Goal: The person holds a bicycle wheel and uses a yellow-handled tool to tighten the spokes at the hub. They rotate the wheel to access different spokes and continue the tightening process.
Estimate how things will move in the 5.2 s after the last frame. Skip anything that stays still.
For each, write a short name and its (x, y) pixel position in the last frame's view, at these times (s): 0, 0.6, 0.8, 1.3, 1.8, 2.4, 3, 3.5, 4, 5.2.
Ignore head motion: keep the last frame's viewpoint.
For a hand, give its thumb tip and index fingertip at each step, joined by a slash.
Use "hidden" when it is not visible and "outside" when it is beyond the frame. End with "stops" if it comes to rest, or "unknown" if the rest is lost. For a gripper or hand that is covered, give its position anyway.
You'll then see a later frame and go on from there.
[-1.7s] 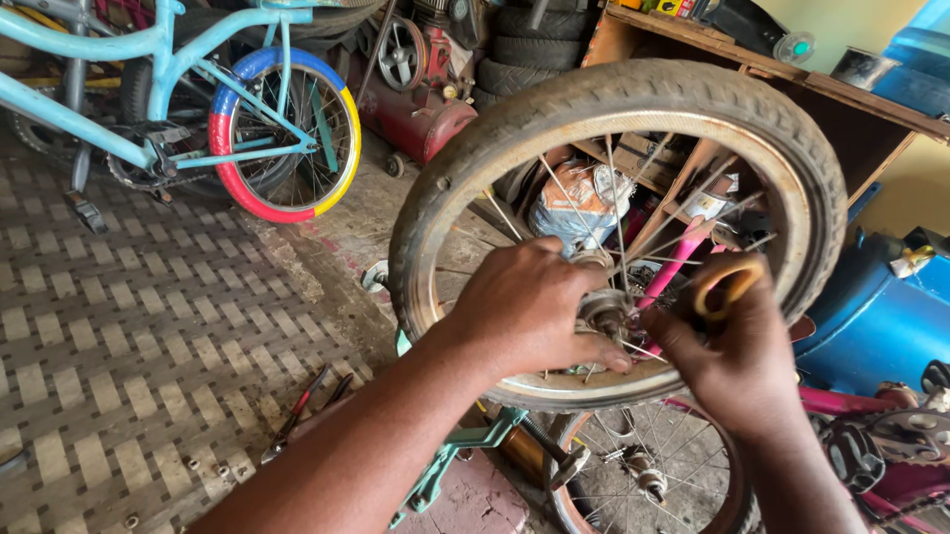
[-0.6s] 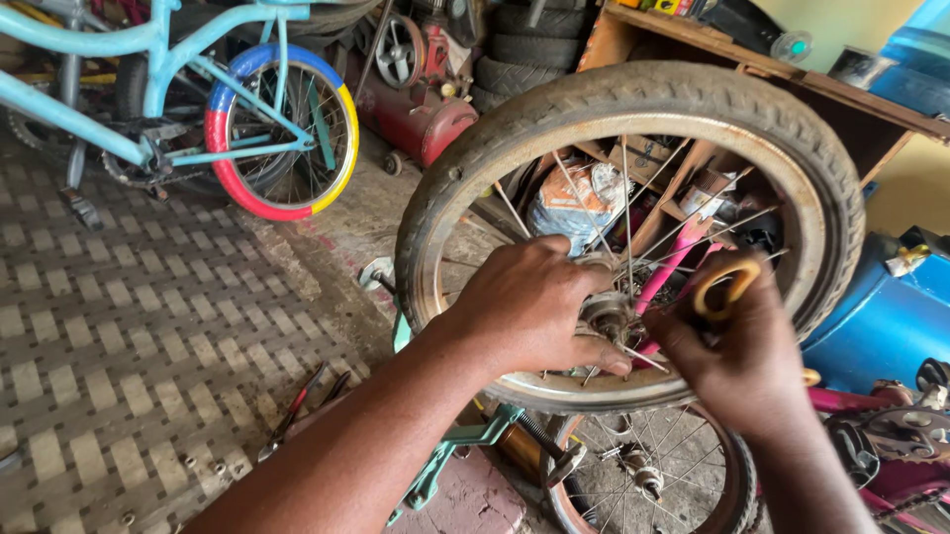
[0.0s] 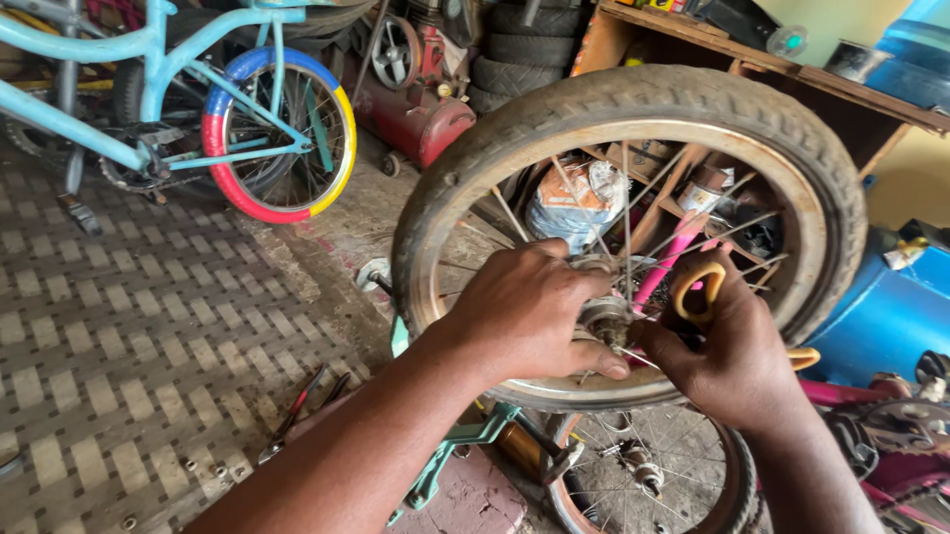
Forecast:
left hand: (623, 392)/(600, 293) (619, 387)/(596, 282) (622, 396)/(598, 300) (629, 403)/(590, 303) (632, 406)/(597, 317) (637, 385)/(596, 304) (638, 395)/(609, 286) (634, 396)/(592, 305) (641, 403)/(614, 307) (631, 412)/(604, 306)
right hand: (644, 339)/(661, 300) (638, 332)/(683, 279) (637, 336)/(665, 298) (648, 330)/(686, 275) (653, 363)/(668, 305) (650, 331)/(701, 281) (645, 341)/(684, 304) (649, 333)/(691, 303) (643, 349)/(657, 297) (637, 345)/(668, 288)

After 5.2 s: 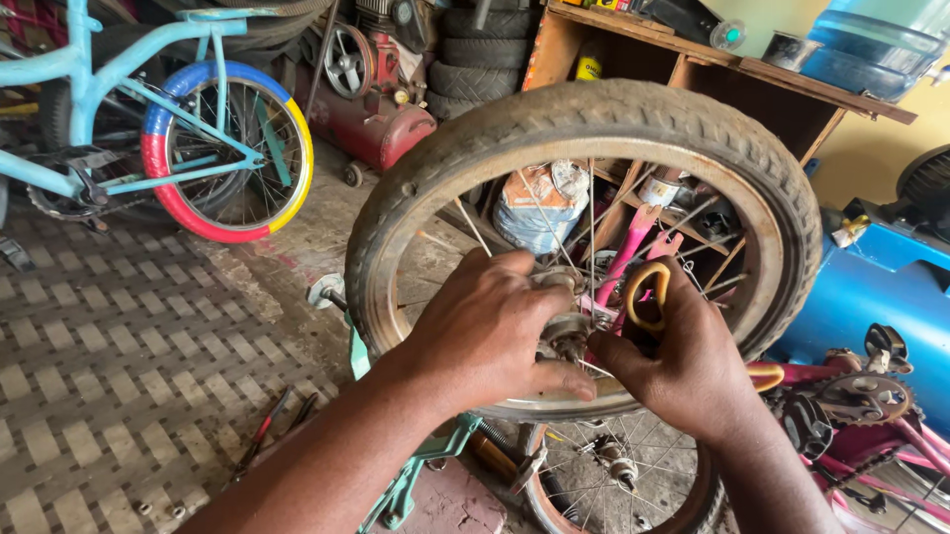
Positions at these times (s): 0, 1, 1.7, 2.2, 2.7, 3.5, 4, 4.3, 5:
bicycle wheel with worn tire and rusty rim: (582, 258) (584, 254) (566, 247) (570, 250) (565, 244) (585, 254) stops
left hand: (592, 415)/(562, 308) (580, 393)/(557, 283) (564, 373)/(544, 276) (568, 384)/(552, 286) (568, 376)/(548, 281) (572, 380)/(549, 316) (567, 385)/(546, 326) stops
right hand: (596, 345)/(623, 286) (600, 336)/(641, 301) (595, 330)/(630, 301) (587, 324)/(629, 297) (597, 330)/(643, 301) (592, 329)/(639, 295) (606, 335)/(640, 302) (603, 332)/(637, 283) (599, 336)/(633, 296)

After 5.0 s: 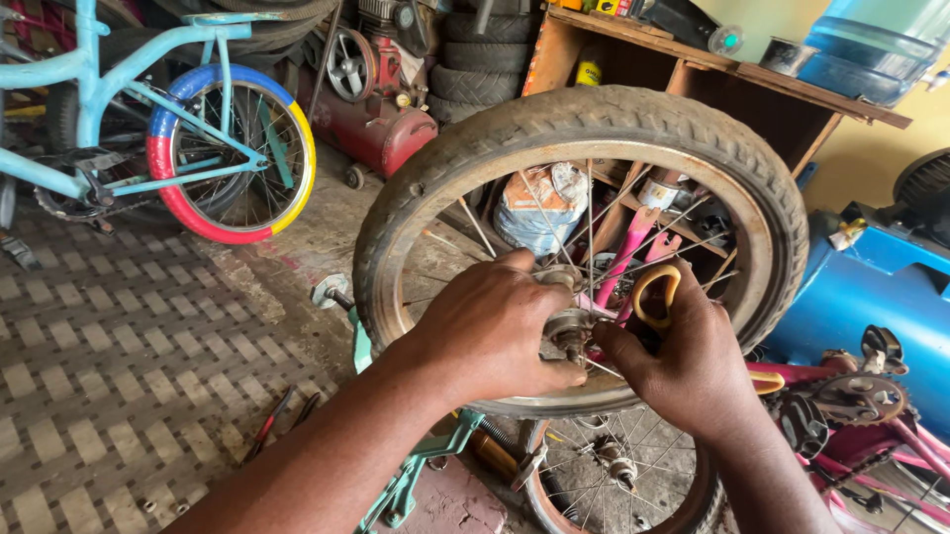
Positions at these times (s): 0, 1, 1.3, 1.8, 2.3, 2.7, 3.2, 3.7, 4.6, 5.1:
bicycle wheel with worn tire and rusty rim: (580, 260) (574, 256) (563, 253) (559, 248) (570, 253) (563, 250) (556, 248) stops
yellow-handled scissors: (658, 303) (663, 300) (644, 304) (671, 289) (640, 298) (647, 296) (639, 296) (636, 298) (643, 291) (632, 299)
left hand: (572, 387)/(544, 322) (575, 388)/(544, 316) (568, 389)/(533, 307) (558, 378)/(532, 296) (568, 392)/(547, 308) (566, 384)/(536, 299) (570, 382)/(544, 285) (561, 376)/(533, 282) (565, 381)/(528, 268) (556, 370)/(532, 285)
right hand: (599, 336)/(632, 296) (612, 334)/(636, 297) (596, 334)/(620, 301) (595, 310)/(631, 293) (584, 332)/(610, 310) (590, 320)/(623, 285) (584, 322)/(614, 296) (576, 324)/(603, 301) (586, 311)/(616, 285) (579, 317)/(613, 288)

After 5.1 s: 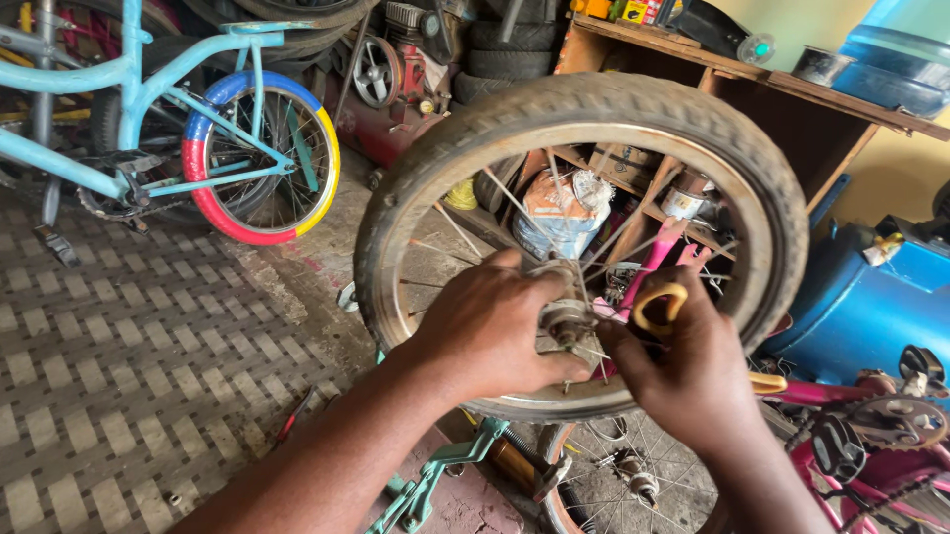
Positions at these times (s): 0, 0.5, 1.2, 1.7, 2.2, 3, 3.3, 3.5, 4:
bicycle wheel with worn tire and rusty rim: (580, 254) (565, 251) (571, 253) (577, 254) (579, 256) (556, 248) (557, 246) (561, 248) (543, 245)
yellow-handled scissors: (661, 311) (654, 305) (651, 302) (666, 299) (652, 309) (624, 309) (625, 306) (617, 306) (617, 304)
left hand: (581, 381)/(558, 295) (565, 374)/(540, 289) (574, 376)/(547, 280) (582, 377)/(555, 287) (589, 387)/(563, 290) (560, 378)/(535, 278) (557, 381)/(532, 281) (558, 384)/(535, 278) (551, 374)/(514, 265)
right hand: (606, 329)/(641, 300) (598, 327)/(621, 303) (602, 325)/(632, 297) (612, 319)/(647, 285) (608, 328)/(637, 302) (580, 324)/(606, 304) (575, 326)/(593, 304) (575, 324)/(593, 305) (575, 318)/(600, 302)

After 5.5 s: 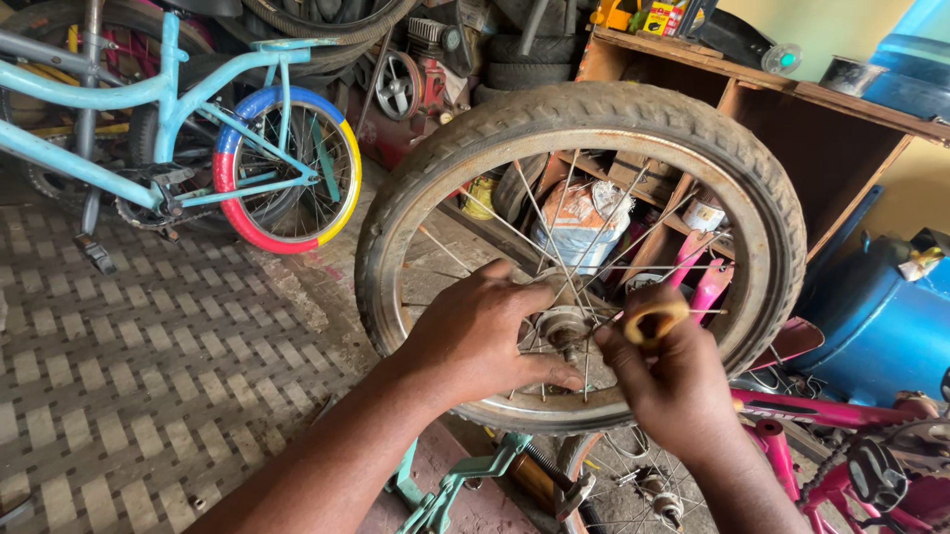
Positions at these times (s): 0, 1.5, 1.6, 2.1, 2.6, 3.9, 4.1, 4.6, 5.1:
bicycle wheel with worn tire and rusty rim: (580, 264) (579, 266) (583, 266) (569, 265) (559, 263) stops
yellow-handled scissors: (653, 326) (654, 328) (659, 326) (654, 335) (659, 362) (689, 353) (637, 342) (645, 344) (649, 355)
left hand: (575, 394)/(547, 295) (585, 400)/(544, 300) (586, 402)/(551, 292) (581, 388)/(538, 299) (570, 371)/(542, 286) (545, 321)/(544, 294) (540, 325)/(545, 302) (548, 318)/(548, 312) (556, 314)/(560, 307)
right hand: (599, 342)/(619, 334) (601, 342)/(618, 343) (604, 342)/(621, 337) (594, 342)/(614, 346) (593, 357)/(593, 312) (608, 342)/(630, 341) (576, 335)/(611, 321) (590, 338)/(610, 322) (589, 339)/(631, 319)

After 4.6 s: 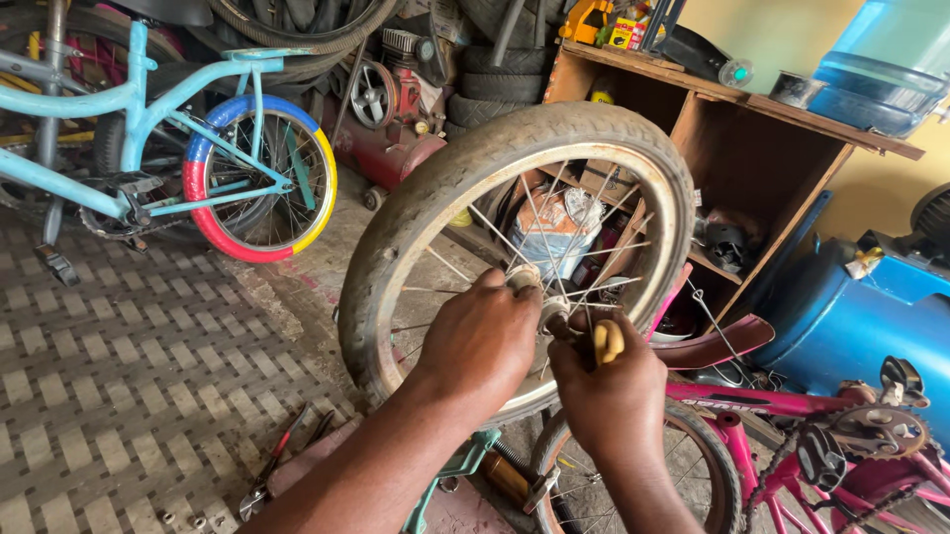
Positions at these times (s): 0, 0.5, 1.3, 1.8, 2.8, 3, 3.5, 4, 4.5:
bicycle wheel with worn tire and rusty rim: (521, 267) (520, 265) (523, 261) (540, 263) (521, 262) (524, 261) (523, 262) (530, 264) (550, 269)
yellow-handled scissors: (607, 343) (610, 353) (572, 331) (625, 339) (653, 322) (622, 323) (657, 336) (620, 389) (633, 410)
left hand: (517, 320)/(516, 314) (523, 316)/(528, 309) (517, 305)/(521, 305) (533, 311)/(532, 312) (519, 307)/(519, 313) (530, 310)/(527, 311) (517, 306)/(521, 309) (533, 310)/(532, 311) (548, 317)/(544, 323)
right hand: (556, 338)/(575, 323) (554, 339)/(594, 319) (555, 317)/(566, 300) (586, 315)/(599, 319) (593, 305)/(587, 314) (559, 315)/(567, 315) (588, 341)/(597, 322) (582, 312)/(573, 332) (598, 336)/(596, 350)

